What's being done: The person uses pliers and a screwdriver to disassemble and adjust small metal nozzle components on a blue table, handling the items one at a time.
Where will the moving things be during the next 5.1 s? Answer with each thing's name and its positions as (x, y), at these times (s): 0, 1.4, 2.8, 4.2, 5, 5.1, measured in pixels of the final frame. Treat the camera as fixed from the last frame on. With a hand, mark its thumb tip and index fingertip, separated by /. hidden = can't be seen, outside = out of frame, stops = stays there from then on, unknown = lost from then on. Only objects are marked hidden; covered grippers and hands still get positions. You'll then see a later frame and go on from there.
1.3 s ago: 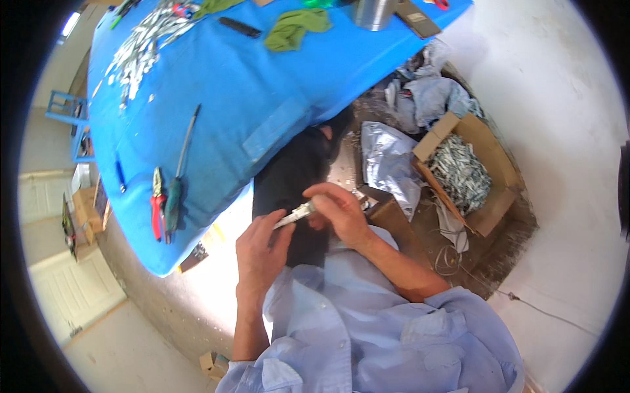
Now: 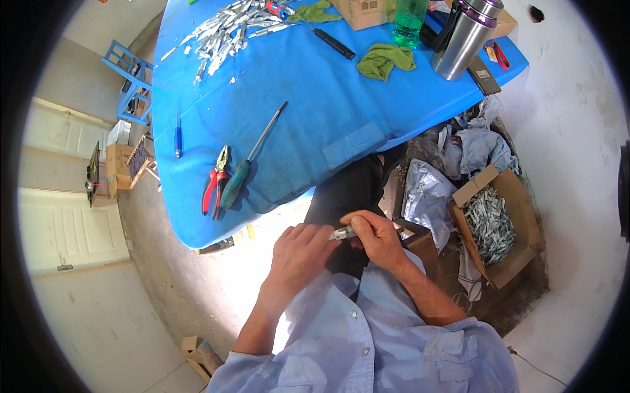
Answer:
short gray metal nozzle body: (348, 232) (335, 240) (325, 241) (321, 237) (322, 243) (323, 245)
white tapered nozzle tip: (335, 235) (318, 243) (312, 244) (309, 241) (310, 247) (309, 249)
left hand: (333, 243)/(330, 231) (316, 251)/(312, 235) (309, 252)/(306, 240) (308, 248)/(301, 252) (311, 255)/(304, 259) (307, 257)/(302, 256)
right hand: (353, 219)/(345, 226) (332, 246)/(332, 233) (325, 251)/(331, 240) (321, 245)/(330, 238) (322, 249)/(329, 242) (322, 252)/(328, 244)

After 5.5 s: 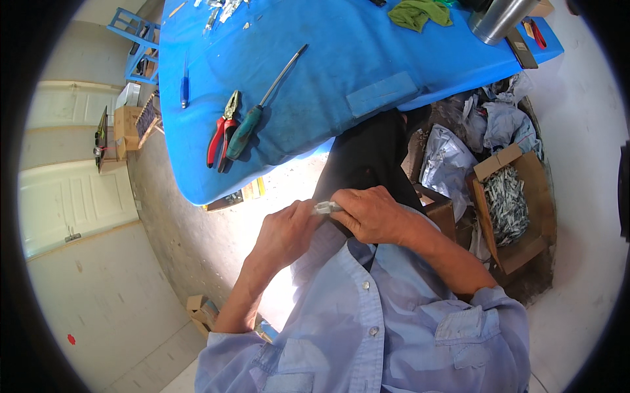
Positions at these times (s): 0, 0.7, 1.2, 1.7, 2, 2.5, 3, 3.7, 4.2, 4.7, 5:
short gray metal nozzle body: (335, 206) (333, 198) (338, 194) (341, 189) (345, 199) (340, 208) (337, 209) (339, 204) (338, 210) (334, 203) (296, 169)
white tapered nozzle tip: (320, 208) (322, 203) (328, 202) (332, 198) (328, 206) (323, 212) (322, 214) (319, 212) (320, 219) (315, 214) (271, 193)
left hand: (314, 218)/(313, 208) (322, 211)/(316, 218) (329, 208)/(330, 219) (338, 206)/(340, 218) (328, 214)/(321, 220) (315, 219)/(314, 215) (315, 218)/(317, 222) (314, 218)/(315, 223) (315, 226)/(314, 227) (312, 224)/(313, 220) (271, 205)/(262, 191)
right hand: (333, 215)/(339, 208) (334, 207)/(344, 200) (339, 202)/(347, 196) (340, 197)/(348, 192) (339, 207)/(344, 196) (337, 219)/(340, 208) (336, 215)/(336, 214) (335, 209)/(327, 204) (336, 213)/(329, 215) (333, 210)/(322, 200) (335, 188)/(323, 166)

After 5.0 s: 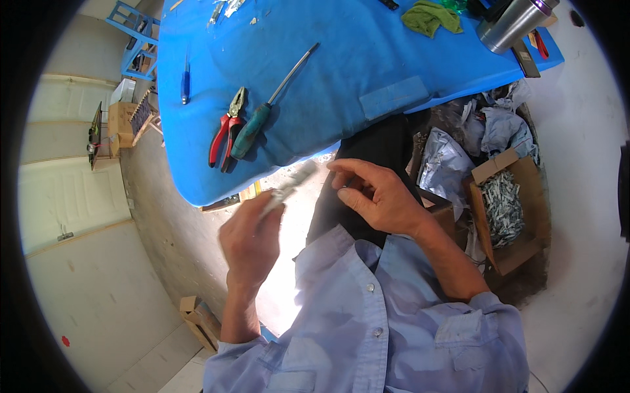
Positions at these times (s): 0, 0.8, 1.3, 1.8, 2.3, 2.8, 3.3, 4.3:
short gray metal nozzle body: (305, 171) (275, 155) (326, 192) (330, 208) (331, 199) (328, 194) (328, 190) hidden
white tapered nozzle tip: (279, 196) (257, 183) (303, 206) (312, 218) (298, 209) (293, 208) (298, 209) (401, 168)
left hand: (278, 208)/(270, 194) (260, 190)/(252, 183) (293, 213)/(300, 219) (305, 222)/(312, 227) (297, 212)/(300, 215) (295, 214)/(294, 208) (293, 214)/(303, 207) (387, 203)/(379, 161)
right hand: (344, 191)/(332, 169) (340, 193)/(331, 180) (327, 205)/(315, 183) (337, 197)/(325, 211) (342, 183)/(323, 199) (340, 184)/(321, 195) (338, 190)/(325, 187) (321, 191)/(313, 178)

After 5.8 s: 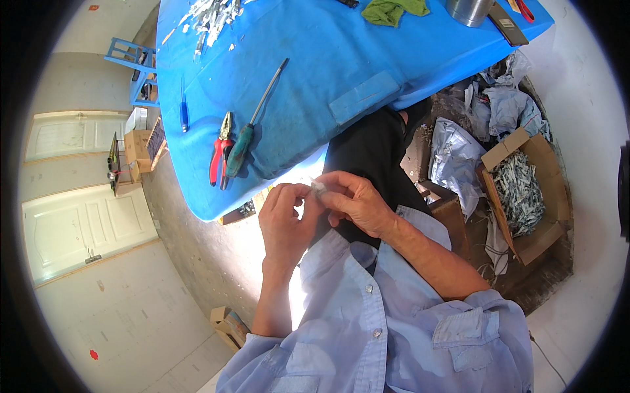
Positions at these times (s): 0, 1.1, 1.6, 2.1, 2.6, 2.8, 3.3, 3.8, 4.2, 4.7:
short gray metal nozzle body: (319, 188) (326, 182) (346, 190) (396, 169) (517, 187) (463, 181) (394, 206) (386, 213) (382, 219) (375, 222)
left hand: (312, 196)/(307, 196) (301, 199)/(302, 201) (315, 202)/(314, 203) (320, 204)/(321, 201) (326, 188)/(327, 189) (350, 189)/(349, 181) (381, 201)/(386, 189) (376, 203)/(374, 199) (375, 209)/(369, 205) (368, 212)/(360, 213)
right hand: (323, 196)/(313, 185) (331, 188)/(321, 177) (324, 203)/(322, 201) (374, 180)/(375, 180) (506, 177)/(500, 167) (441, 183)/(441, 161) (372, 222)/(363, 190) (367, 229)/(354, 204) (363, 233)/(349, 211) (358, 239)/(342, 214)

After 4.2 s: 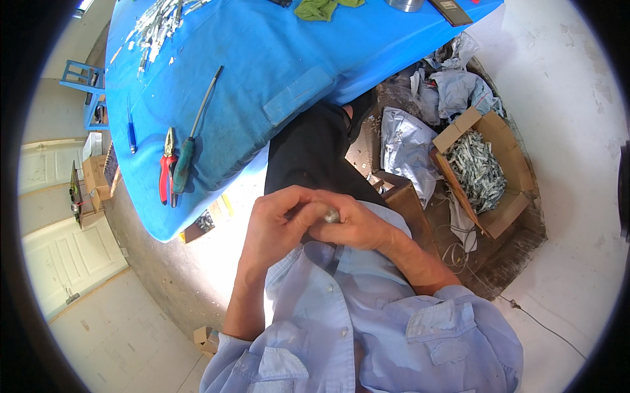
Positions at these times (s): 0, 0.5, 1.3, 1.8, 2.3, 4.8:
short gray metal nozzle body: (331, 215) (324, 220) (321, 226) (320, 219) (316, 216) (318, 194)
left hand: (322, 206)/(316, 203) (316, 210)/(308, 213) (313, 212)/(305, 218) (294, 210)/(294, 223) (290, 211)/(293, 217) unknown
right hand: (314, 232)/(297, 212) (311, 239)/(290, 215) (310, 244)/(286, 218) (310, 233)/(299, 212) (313, 227)/(301, 213) (327, 209)/(308, 178)

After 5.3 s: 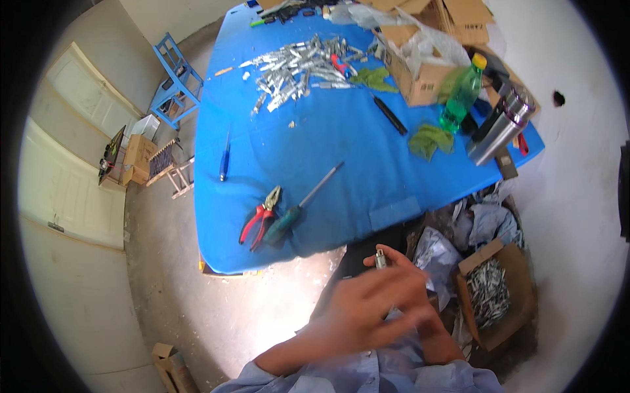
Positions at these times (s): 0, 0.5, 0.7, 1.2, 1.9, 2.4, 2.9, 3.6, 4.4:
short gray metal nozzle body: (381, 260) (311, 250) (256, 251) hidden hidden hidden hidden hidden hidden
left hand: (418, 315)/(422, 284) (310, 259)/(306, 251) (260, 253)/(256, 250) (198, 216)/(190, 208) (269, 139)/(267, 140) stops
right hand: (377, 280)/(377, 248) (312, 269)/(308, 236) (302, 263)/(293, 231) (354, 200)/(352, 180) (358, 205)/(355, 189) (361, 203)/(358, 187) (360, 200)/(359, 186) (302, 99)/(298, 87) (304, 108)/(303, 103)

